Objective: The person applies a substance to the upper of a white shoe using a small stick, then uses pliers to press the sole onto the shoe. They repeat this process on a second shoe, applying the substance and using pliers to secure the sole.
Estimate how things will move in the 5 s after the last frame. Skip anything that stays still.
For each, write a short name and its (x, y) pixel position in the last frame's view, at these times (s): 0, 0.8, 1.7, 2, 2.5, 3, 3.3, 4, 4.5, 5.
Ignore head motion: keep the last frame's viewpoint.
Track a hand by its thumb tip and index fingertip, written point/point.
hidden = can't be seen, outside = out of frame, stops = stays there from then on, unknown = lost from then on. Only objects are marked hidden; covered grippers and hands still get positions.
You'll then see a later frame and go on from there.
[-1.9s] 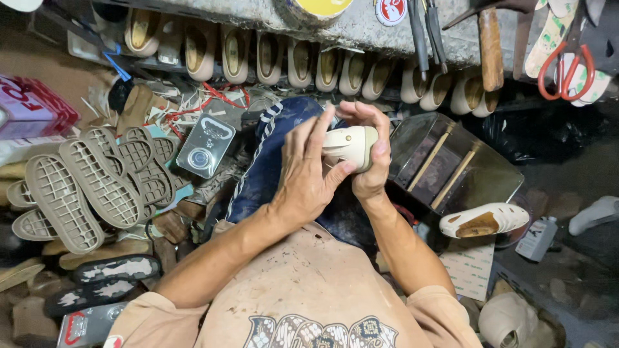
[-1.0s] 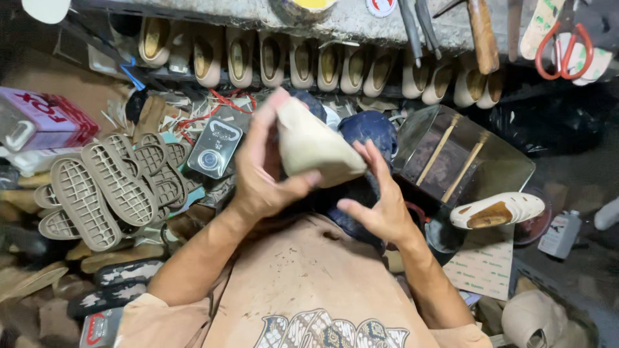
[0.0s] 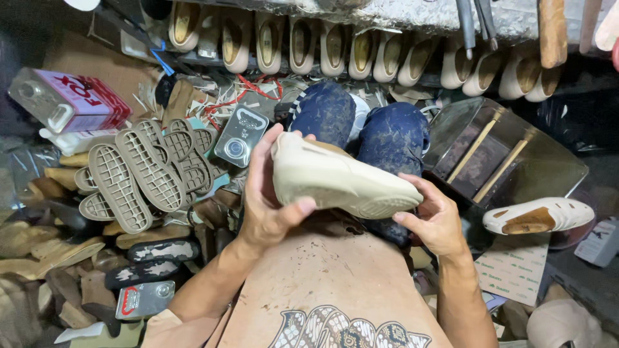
white loafer shoe: (340, 180) (409, 218) (343, 165) (330, 152) (328, 146) (327, 149) (330, 150) (336, 173) (335, 184) (339, 186)
black-handled metal pliers: (476, 19) hidden outside outside outside outside stops
thin applicator stick: hidden hidden hidden hidden hidden outside outside (453, 183) (387, 182) (438, 256)
left hand: (317, 210)/(283, 127) (391, 301)/(412, 298) (341, 186)/(339, 138) (335, 178)/(322, 128) (331, 171)/(319, 119) (331, 177)/(322, 121) (333, 177)/(320, 127) (349, 221)/(323, 144) (353, 230)/(326, 147) (361, 228)/(322, 153)
right hand: (393, 216)/(405, 174) (419, 184)/(424, 175) (478, 22)/outside (457, 5)/outside outside outside outside (436, 207)/(435, 190) (358, 220)/(371, 189) (440, 275)/(422, 244)

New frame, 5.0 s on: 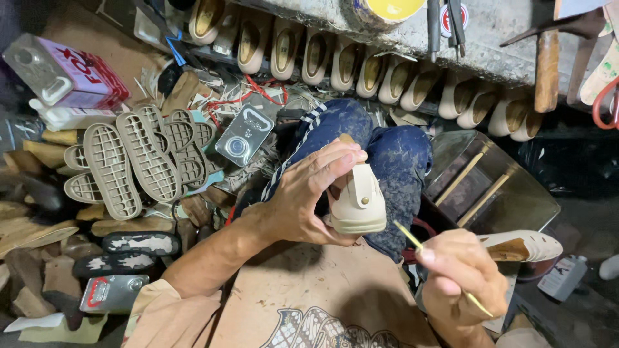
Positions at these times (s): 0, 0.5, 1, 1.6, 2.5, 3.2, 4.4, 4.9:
white loafer shoe: (356, 193) (353, 197) (333, 184) (324, 181) (308, 183) (302, 183) (364, 172) (367, 175)
thin applicator stick: (442, 268) (412, 262) (402, 256) (378, 227) (360, 213) (357, 208) (427, 177) (421, 225)
left hand: (370, 236)/(349, 161) (365, 236)/(346, 168) (333, 240)/(306, 159) (311, 246)/(285, 171) (293, 241)/(261, 186) (284, 242)/(252, 185) (331, 194)/(378, 199) (336, 201)/(380, 203)
right hand: (444, 285)/(427, 256) (412, 269)/(391, 250) (411, 262)/(381, 249) (388, 228)/(365, 226) (367, 214)/(343, 211) (363, 209)/(342, 206) (411, 194)/(414, 174) (423, 227)/(406, 217)

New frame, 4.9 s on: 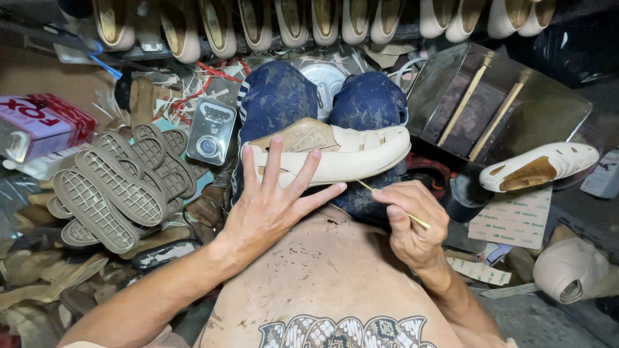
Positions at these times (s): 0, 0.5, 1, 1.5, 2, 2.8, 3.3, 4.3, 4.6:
white loafer shoe: (326, 155) (327, 155) (328, 154) (332, 154) (362, 178) (339, 184) (354, 184) (337, 178) (334, 177)
thin applicator stick: (394, 204) (401, 196) (409, 197) (441, 183) (448, 189) (402, 194) (416, 293) (402, 272) (403, 265)
left hand: (302, 191)/(346, 185) (302, 193)/(346, 186) (294, 187)/(343, 185) (296, 187)/(343, 186) (304, 185)/(322, 171) (369, 239)/(308, 154) (383, 247)/(346, 178) (345, 227)/(278, 164) (339, 226)/(274, 162)
right hand: (394, 208)/(377, 196) (400, 195)/(385, 190) (409, 199)/(392, 187) (439, 193)/(424, 177) (411, 228)/(416, 189) (368, 228)/(378, 191) (407, 307)/(393, 271) (403, 285)/(377, 255) (408, 275)/(382, 251)

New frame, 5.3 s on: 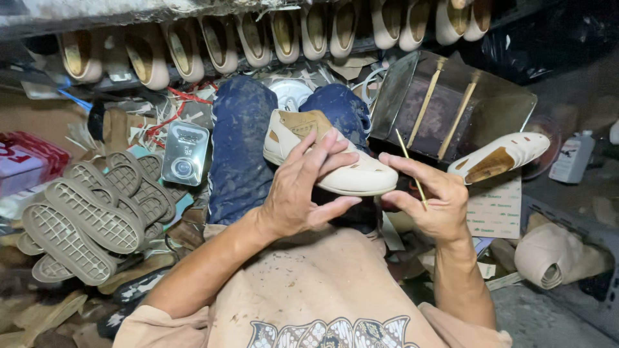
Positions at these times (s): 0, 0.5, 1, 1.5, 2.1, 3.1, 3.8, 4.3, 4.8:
white loafer shoe: (329, 157) (328, 150) (324, 149) (323, 147) (329, 147) (260, 168) (248, 173) (249, 171) (246, 166)
thin applicator stick: (411, 168) (415, 157) (373, 208) (383, 211) (419, 206) (290, 187) (276, 235) (301, 201) (289, 149)
left hand: (359, 196)/(335, 131) (371, 188)/(330, 115) (373, 189)/(338, 120) (366, 184)/(338, 121) (370, 185)/(332, 118) (271, 212)/(238, 175) (242, 221)/(208, 198) (236, 219)/(202, 199) (208, 213)/(210, 191)
right hand: (383, 193)/(391, 162) (388, 187)/(400, 149) (363, 211)/(355, 199) (374, 214)/(366, 202) (413, 210)/(403, 197) (266, 212)/(264, 183) (273, 241)/(257, 232) (300, 201)/(282, 201) (281, 173)/(273, 149)

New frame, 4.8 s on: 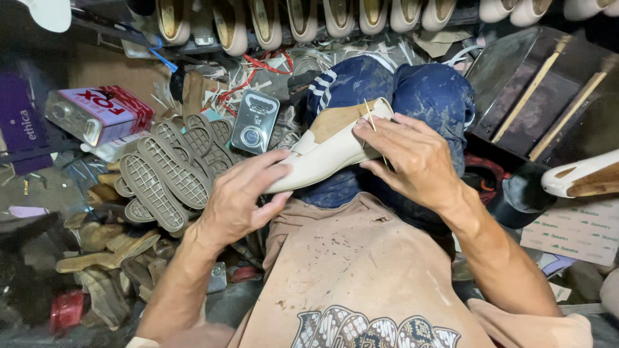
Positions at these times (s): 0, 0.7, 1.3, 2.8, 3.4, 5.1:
white loafer shoe: (329, 147) (341, 144) (340, 145) (341, 149) (340, 152) (332, 152)
thin applicator stick: (376, 133) (358, 189) (382, 184) (432, 155) (439, 142) outside
left hand: (286, 190)/(291, 169) (294, 193)/(326, 178) (297, 199)/(332, 178) (291, 204)/(328, 185) (293, 209)/(325, 189) (287, 209)/(318, 188)
right hand: (363, 158)/(359, 131) (361, 191)/(343, 183) (376, 177)/(364, 170) (435, 150)/(416, 152) (448, 134)/(421, 141) outside

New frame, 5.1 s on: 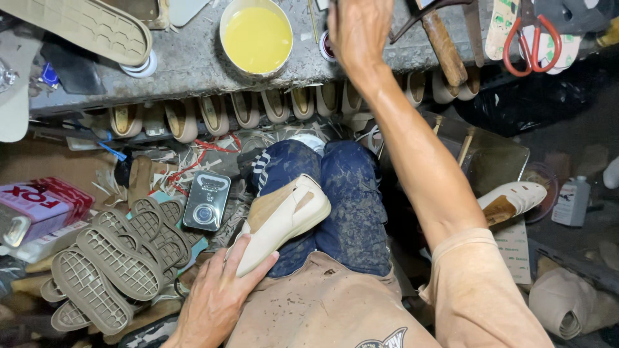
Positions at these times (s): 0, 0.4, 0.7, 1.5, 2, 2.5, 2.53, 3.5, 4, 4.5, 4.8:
white loafer shoe: (282, 220) (277, 223) (265, 220) (278, 219) (297, 222) (298, 234) (305, 231) (310, 203) (331, 218) (345, 219) (340, 212)
black-handled metal pliers: (336, 15) (372, 17) (372, 17) (372, 17) (372, 17) (372, 17) (372, 17) (367, 35) (377, 255) (391, 267) (390, 254)
thin applicator stick: (312, 21) (322, 3) outside hidden hidden hidden hidden hidden hidden hidden hidden
left hand: (246, 280)/(274, 255) (233, 268)/(269, 249) (220, 263)/(258, 253) (246, 284)/(275, 253) (265, 276)/(288, 262) (299, 217)/(280, 181) (312, 207)/(297, 174) (291, 168)/(304, 145) (328, 201)/(334, 166) (348, 222)/(349, 179) (351, 216)/(345, 172)
right hand: (343, 7)/outside (311, 4)/outside (337, 16)/outside (407, 234)/(407, 232) (334, 224)/(342, 189) (378, 187)/(368, 185) (395, 164)/(384, 159) (376, 12)/(369, 19) (386, 275)/(366, 263) (403, 284)/(379, 272) (397, 270)/(384, 265)

